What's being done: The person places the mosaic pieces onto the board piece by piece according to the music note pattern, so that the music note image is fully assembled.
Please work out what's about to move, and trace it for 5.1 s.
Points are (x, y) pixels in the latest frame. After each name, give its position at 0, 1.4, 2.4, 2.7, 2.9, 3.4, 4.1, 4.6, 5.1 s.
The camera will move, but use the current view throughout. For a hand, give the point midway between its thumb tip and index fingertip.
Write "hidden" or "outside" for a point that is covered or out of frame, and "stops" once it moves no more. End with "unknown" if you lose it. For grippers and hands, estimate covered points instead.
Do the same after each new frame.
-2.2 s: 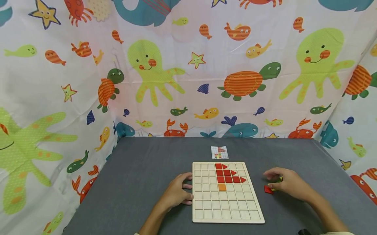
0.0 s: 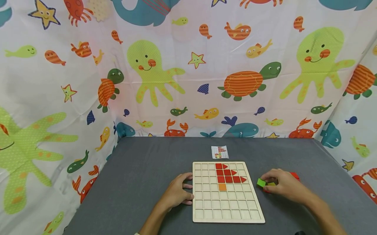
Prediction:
light green square tile: (261, 183) (225, 194) stops
right hand: (261, 185) (226, 193) (225, 193) (229, 188) (235, 184) (250, 177) (277, 181) (287, 187) (290, 190)

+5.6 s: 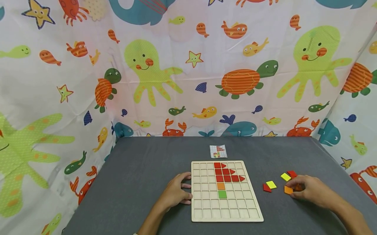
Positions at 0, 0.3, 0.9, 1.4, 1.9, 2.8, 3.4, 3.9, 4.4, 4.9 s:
orange square tile: (289, 190) (282, 190) (253, 191) (236, 194) (226, 198) (224, 203) stops
right hand: (287, 189) (280, 189) (253, 192) (236, 194) (227, 199) (224, 204) (227, 200) (242, 194) (256, 190) (264, 190)

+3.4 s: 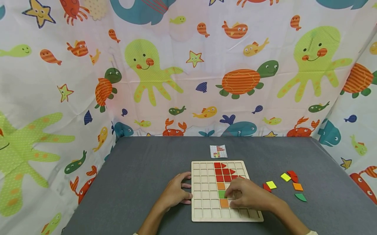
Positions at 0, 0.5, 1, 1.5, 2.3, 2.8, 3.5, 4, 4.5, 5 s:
red quarter-circle tile: (267, 187) (267, 187) (267, 187) (268, 190) (268, 194) (260, 194) (239, 199) (229, 206) (225, 211) (224, 213)
right hand: (227, 200) (242, 194) (256, 190) (264, 190) (267, 195) (258, 194) (237, 199) (227, 206) (223, 211) (225, 212)

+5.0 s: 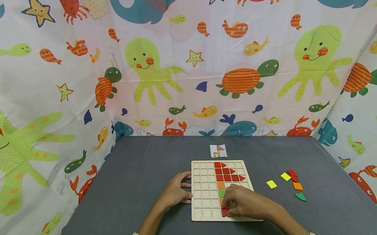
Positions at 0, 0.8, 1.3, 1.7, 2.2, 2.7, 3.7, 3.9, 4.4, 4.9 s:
yellow square tile: (272, 185) (272, 185) (272, 185) (272, 185) (272, 185) (272, 185) (269, 185) (264, 184) (249, 189) (236, 197)
right hand: (225, 211) (230, 199) (245, 189) (257, 182) (266, 182) (271, 184) (269, 186) (264, 186) (249, 190) (235, 198)

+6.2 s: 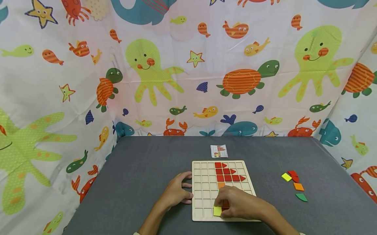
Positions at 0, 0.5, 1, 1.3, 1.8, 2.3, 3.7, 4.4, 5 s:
yellow square tile: (286, 177) (286, 177) (286, 177) (286, 177) hidden hidden (285, 177) (281, 176) (263, 173)
right hand: (217, 211) (217, 213) (225, 197) (236, 186) (253, 175) (266, 172) (285, 175) (280, 175) (261, 174)

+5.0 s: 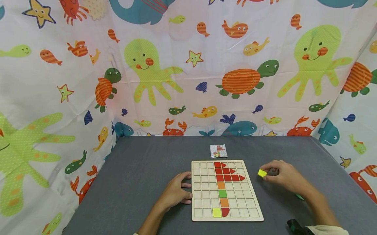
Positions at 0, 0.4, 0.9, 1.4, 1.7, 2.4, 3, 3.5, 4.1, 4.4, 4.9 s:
yellow square tile: (262, 173) (248, 176) (234, 183) (222, 192) (218, 198) (216, 203) stops
right hand: (261, 173) (247, 177) (234, 182) (223, 191) (218, 198) (216, 202) (216, 201) (228, 186) (255, 171) (269, 170) (289, 173)

